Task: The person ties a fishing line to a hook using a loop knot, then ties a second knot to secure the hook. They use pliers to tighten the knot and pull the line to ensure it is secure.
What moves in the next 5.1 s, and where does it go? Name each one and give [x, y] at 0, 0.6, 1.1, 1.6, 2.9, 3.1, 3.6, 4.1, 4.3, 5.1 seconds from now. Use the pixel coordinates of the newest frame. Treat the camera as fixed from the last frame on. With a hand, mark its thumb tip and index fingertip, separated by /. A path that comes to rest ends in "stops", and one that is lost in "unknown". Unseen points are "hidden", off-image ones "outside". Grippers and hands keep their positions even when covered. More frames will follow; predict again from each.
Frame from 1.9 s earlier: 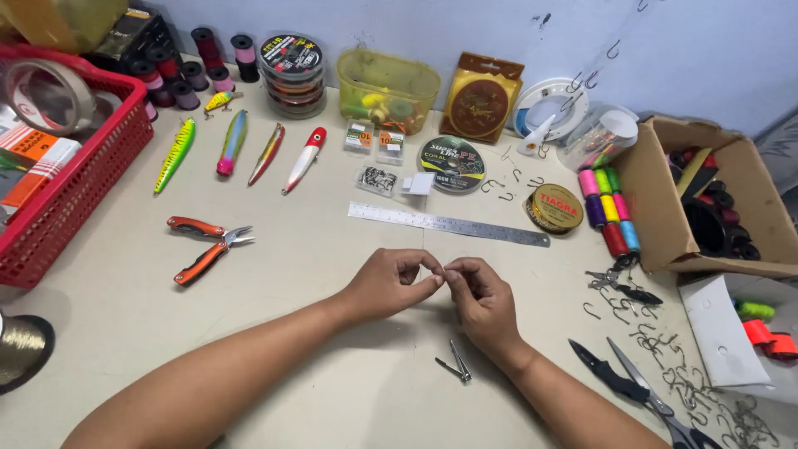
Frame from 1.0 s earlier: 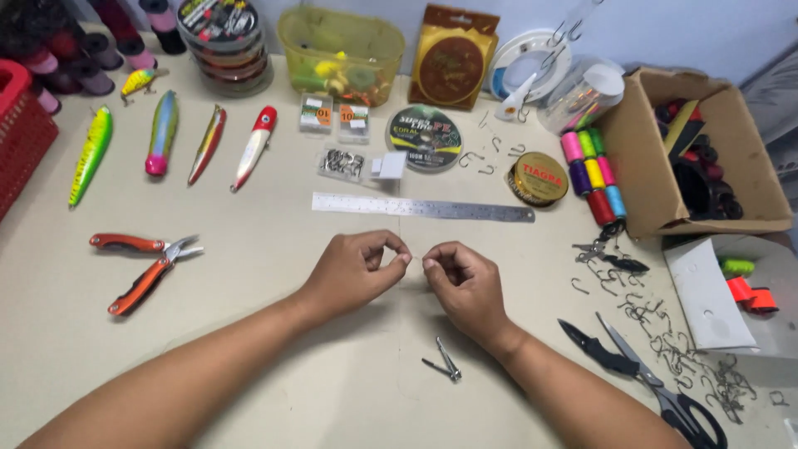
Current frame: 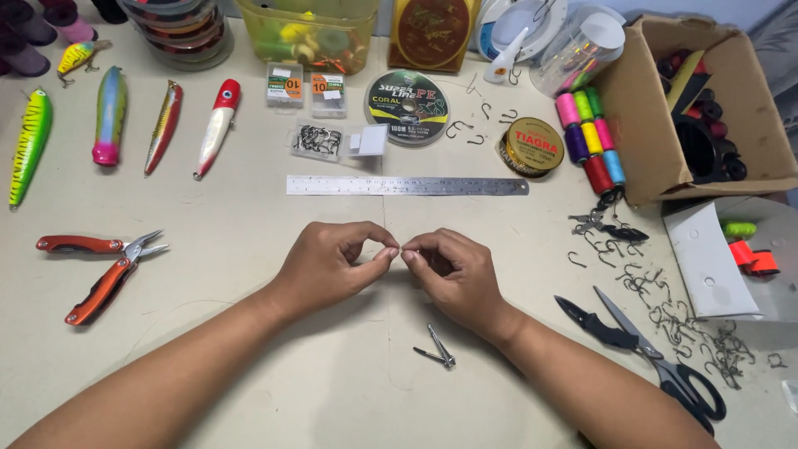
left hand: [386, 253]/[393, 247] [389, 255]/[391, 251] [393, 258]/[391, 257] [391, 257]/[397, 254] [393, 253]/[401, 244] [393, 252]/[401, 248] [393, 256]/[398, 252] [402, 265]/[402, 261] [399, 263]/[398, 262] [398, 258]/[403, 253]
right hand: [406, 250]/[404, 249] [410, 255]/[408, 251] [412, 260]/[413, 259] [415, 257]/[410, 248] [418, 251]/[415, 249] [417, 251]/[414, 247] [421, 247]/[414, 246] [426, 244]/[415, 247] [426, 246]/[416, 244] [412, 254]/[410, 249]

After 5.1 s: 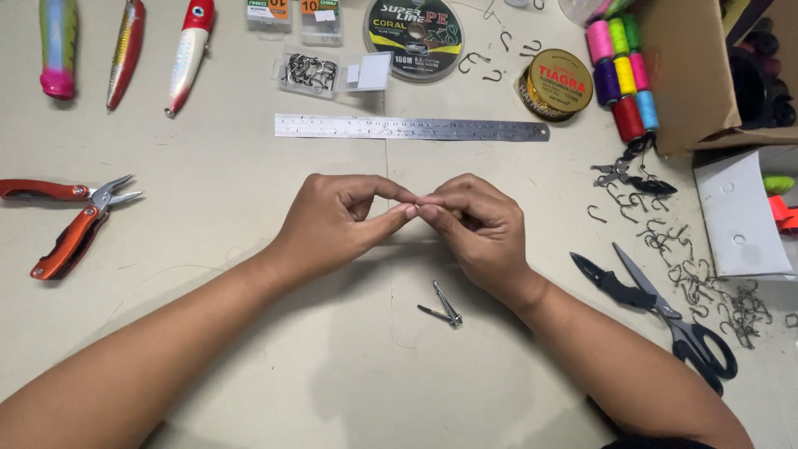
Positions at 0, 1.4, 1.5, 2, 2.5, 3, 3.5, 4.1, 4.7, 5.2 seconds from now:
thin clear fishing line: [418, 206] [423, 222] [422, 222] [419, 222] [426, 239] [428, 233] stops
left hand: [405, 209]/[410, 203] [409, 231]/[417, 227] [409, 231]/[419, 228] [414, 234]/[420, 234] [427, 238]/[433, 252] [420, 246]/[426, 251] [404, 229]/[418, 233] [405, 231]/[420, 232] stops
right hand: [421, 205]/[419, 199] [429, 209]/[425, 207] [427, 209]/[423, 205] [425, 218]/[419, 215] [432, 237]/[428, 235] [437, 232]/[428, 226] [450, 237]/[434, 211] [432, 230]/[425, 226] [433, 229]/[431, 234] [428, 243]/[428, 234]

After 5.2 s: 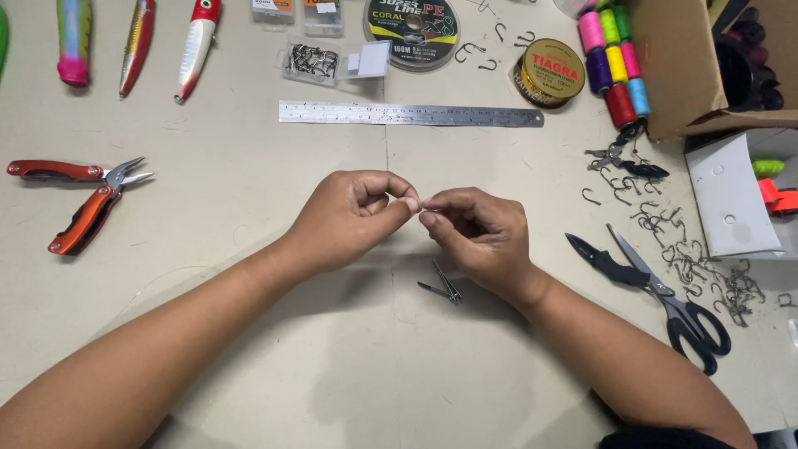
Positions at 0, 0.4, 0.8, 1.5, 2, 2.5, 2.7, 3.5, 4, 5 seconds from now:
left hand: [405, 210]/[419, 211] [408, 209]/[420, 211] [415, 208]/[424, 209] [421, 209]/[424, 159] [428, 211]/[425, 197] [430, 207]/[426, 205] [429, 206]/[419, 204] [422, 206]/[425, 203] [423, 209]/[428, 208] [405, 197]/[409, 198]
right hand: [427, 216]/[427, 207] [439, 204]/[432, 201] [440, 201]/[431, 198] [438, 198]/[438, 198] [440, 195]/[442, 196] [444, 194]/[438, 189] [443, 196]/[438, 190] [446, 196]/[441, 190] [441, 195]/[437, 190] [434, 197]/[431, 197]

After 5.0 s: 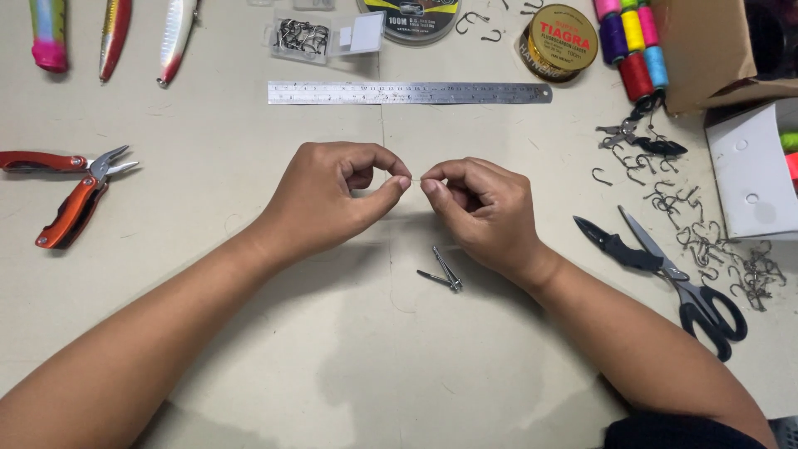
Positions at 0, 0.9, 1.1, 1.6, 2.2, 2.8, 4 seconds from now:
dark metal fishing hook: [421, 181] [428, 180] [426, 183] [429, 182] [432, 177] hidden [450, 184]
thin clear fishing line: [415, 181] [416, 178] [418, 181] [414, 180] [409, 178] [395, 170] [411, 179]
left hand: [398, 182]/[402, 182] [394, 174]/[382, 194] [395, 170]/[362, 201] [385, 164]/[347, 209] [372, 168]/[340, 207] [347, 167]/[331, 182] [379, 176]/[402, 153]
right hand: [429, 181]/[427, 180] [439, 177]/[435, 176] [436, 178]/[431, 180] [445, 180]/[434, 185] [448, 176]/[440, 183] [447, 180]/[439, 139] [419, 178]/[423, 170]

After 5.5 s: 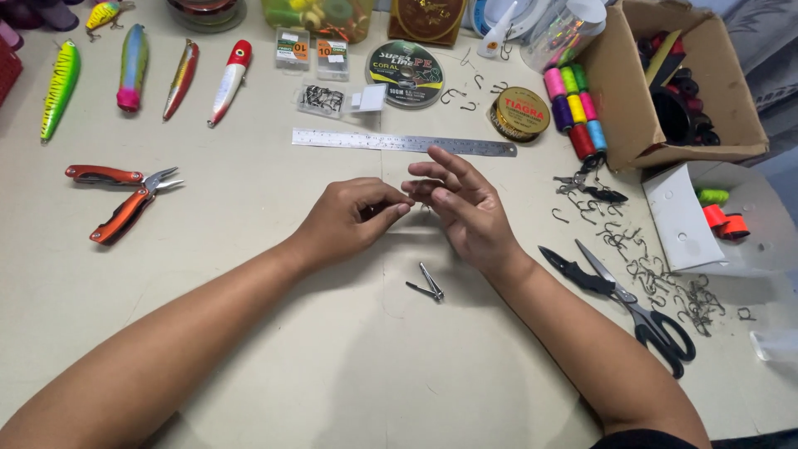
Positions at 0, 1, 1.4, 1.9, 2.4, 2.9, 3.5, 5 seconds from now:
silver nail clipper: [429, 286] [429, 286] [429, 286] [429, 286] [429, 286] [413, 286] [422, 178] [413, 179]
thin clear fishing line: [418, 206] [405, 213] [407, 206] [405, 192] [393, 184] [390, 180] [379, 163] [377, 169]
left hand: [402, 206]/[409, 203] [392, 210]/[384, 227] [393, 202]/[392, 213] [392, 196]/[398, 193] [373, 180]/[377, 179] [374, 179]/[378, 183] [361, 159]/[365, 159] [361, 171]/[367, 172]
right hand: [438, 194]/[434, 149] [419, 211]/[404, 173] [422, 207]/[410, 161] [416, 201]/[413, 147] [544, 135]/[542, 120] [407, 275]/[407, 252] [408, 181]/[429, 155] [396, 183]/[419, 158]

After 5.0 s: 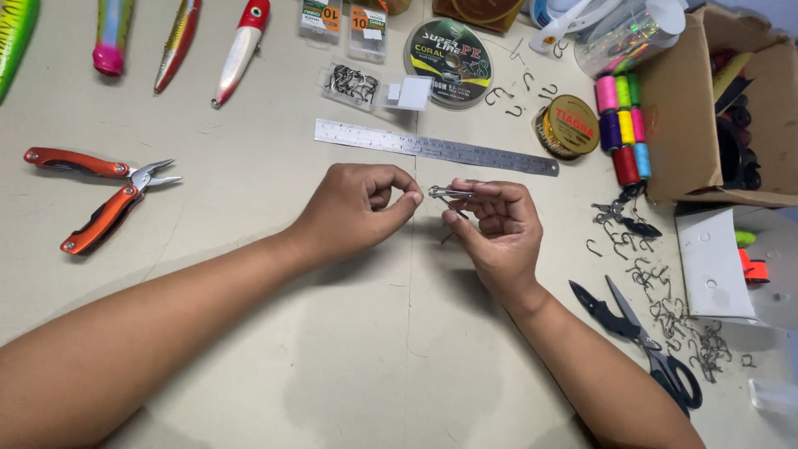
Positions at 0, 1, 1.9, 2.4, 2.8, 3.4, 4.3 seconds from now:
dark metal fishing hook: [446, 237] [434, 227] stops
thin clear fishing line: [426, 198] [420, 205] [416, 187] [416, 186] [418, 192] [419, 196] [422, 198]
left hand: [408, 199]/[414, 200] [412, 196]/[419, 209] [401, 188]/[404, 188] [400, 186]/[403, 187] [403, 191]/[403, 193] [404, 195]/[408, 198] [406, 197]/[415, 198]

